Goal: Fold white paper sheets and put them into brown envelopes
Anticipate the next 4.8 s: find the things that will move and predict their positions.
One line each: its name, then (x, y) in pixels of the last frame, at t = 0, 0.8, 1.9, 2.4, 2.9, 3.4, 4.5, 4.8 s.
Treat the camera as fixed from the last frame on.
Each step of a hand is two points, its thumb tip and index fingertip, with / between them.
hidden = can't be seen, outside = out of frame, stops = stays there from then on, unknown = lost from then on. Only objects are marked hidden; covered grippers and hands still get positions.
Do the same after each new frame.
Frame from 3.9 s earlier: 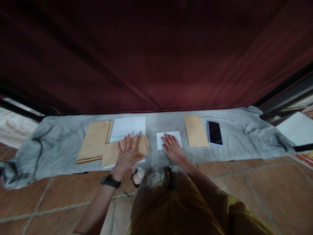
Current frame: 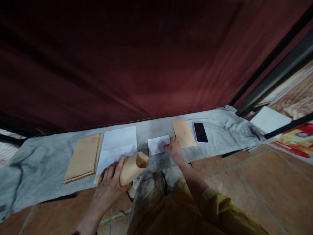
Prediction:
brown envelope: (124, 170) (135, 162) (153, 158) (156, 158) (155, 158) (158, 145) (156, 138) (156, 138)
folded white paper: (159, 145) (174, 144) (178, 154) (174, 155) (172, 155) hidden (165, 152) (160, 155)
left hand: (126, 179)/(123, 158) (138, 174)/(133, 148) (153, 170)/(156, 145) (155, 169)/(160, 143) (154, 170)/(160, 146) (156, 163)/(148, 144) (162, 156)/(157, 155) (159, 156)/(155, 154)
right hand: (166, 147)/(169, 141) (183, 146)/(183, 142) (186, 152)/(183, 149) (178, 156)/(177, 156) (175, 158)/(176, 151) (171, 151)/(171, 150) (162, 153)/(164, 151) (164, 152)/(166, 150)

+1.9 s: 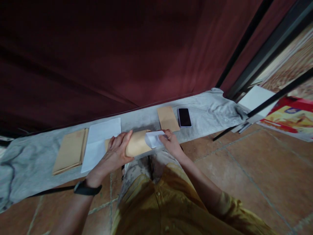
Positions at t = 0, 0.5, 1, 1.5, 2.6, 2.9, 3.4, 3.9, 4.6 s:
brown envelope: (130, 145) (132, 144) (131, 145) (135, 132) (135, 126) (136, 126) (140, 127) stops
folded white paper: (155, 139) (151, 140) (151, 140) hidden (145, 139) (141, 142) (142, 140) hidden hidden
left hand: (132, 156)/(131, 132) (133, 155)/(134, 130) (132, 156)/(135, 133) (132, 149)/(123, 132) (140, 143)/(137, 142) (139, 143)/(136, 142) (138, 143)/(133, 137) unknown
right hand: (161, 136)/(159, 134) (154, 140)/(153, 141) (152, 143)/(154, 137) (149, 137)/(150, 137) (141, 140)/(144, 138) (144, 139)/(147, 137) (147, 137)/(149, 136) (147, 141)/(143, 138) (148, 140)/(146, 140)

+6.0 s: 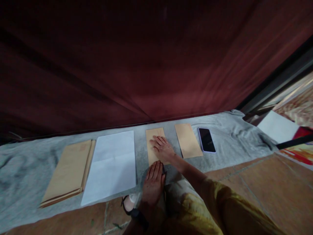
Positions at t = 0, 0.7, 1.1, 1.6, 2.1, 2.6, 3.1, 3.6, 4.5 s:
left hand: (162, 175)/(163, 164) (157, 173)/(161, 165) (156, 166)/(152, 157) (164, 163)/(161, 158) (162, 160)/(160, 163) (157, 174)/(157, 169) (161, 178)/(160, 165) (165, 176)/(162, 164) (164, 178)/(160, 166)
right hand: (154, 148)/(150, 142) (162, 174)/(158, 164) (160, 172)/(158, 164) (163, 163)/(161, 159) (163, 164)/(161, 158) (165, 170)/(163, 160) (162, 177)/(160, 165) (170, 172)/(168, 162) (168, 175)/(166, 165)

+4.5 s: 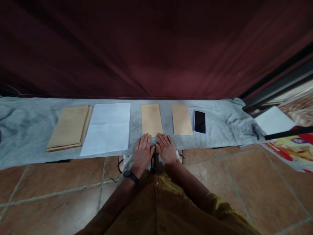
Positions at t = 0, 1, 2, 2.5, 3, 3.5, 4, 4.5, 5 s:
left hand: (153, 147)/(151, 137) (150, 147)/(152, 137) (149, 146)/(151, 138) (150, 147)/(149, 137) (151, 147)/(150, 137) (150, 147)/(147, 137) (151, 146)/(148, 137) (148, 143)/(148, 136) (145, 134)/(142, 130)

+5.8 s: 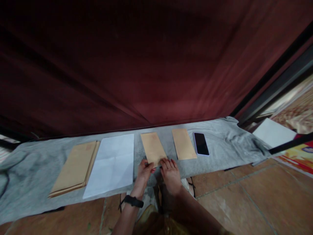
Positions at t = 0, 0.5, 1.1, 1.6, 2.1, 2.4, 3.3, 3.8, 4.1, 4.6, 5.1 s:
brown envelope: (154, 149) (156, 148) (158, 143) (154, 147) (155, 150) (155, 149) (156, 149) (156, 149) (156, 150) (156, 148) (152, 146)
left hand: (155, 163)/(152, 163) (157, 159)/(155, 159) (160, 162)/(158, 158) (153, 167)/(152, 159) (150, 166)/(150, 159) (150, 165)/(150, 160) (156, 176)/(156, 167) (158, 178)/(155, 167) (157, 177)/(156, 167) (159, 172)/(157, 163) (151, 161)/(151, 155)
right hand: (162, 168)/(160, 162) (164, 165)/(161, 163) (167, 160)/(169, 161) (166, 160)/(167, 162) (167, 163)/(167, 160) (162, 168)/(159, 162) (159, 176)/(158, 165) (168, 169)/(166, 162) (167, 164)/(166, 159) (165, 162)/(164, 160) (166, 158)/(163, 157)

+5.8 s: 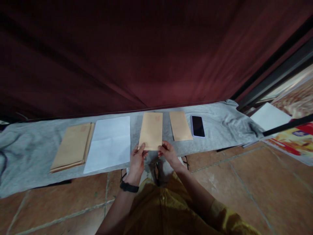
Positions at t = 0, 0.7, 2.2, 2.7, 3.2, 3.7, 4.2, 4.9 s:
brown envelope: (151, 131) (149, 129) (149, 132) (153, 134) (150, 133) (150, 128) (151, 131) (180, 124)
left hand: (147, 144)/(144, 145) (153, 150)/(149, 150) (153, 152)/(152, 149) (156, 154)/(156, 151) unknown
right hand: (158, 147)/(158, 146) (159, 147)/(161, 145) (162, 148)/(161, 145) (166, 148)/(168, 151) (163, 155)/(159, 146) (165, 142)/(161, 142) (164, 146)/(164, 147) (188, 137)/(189, 133)

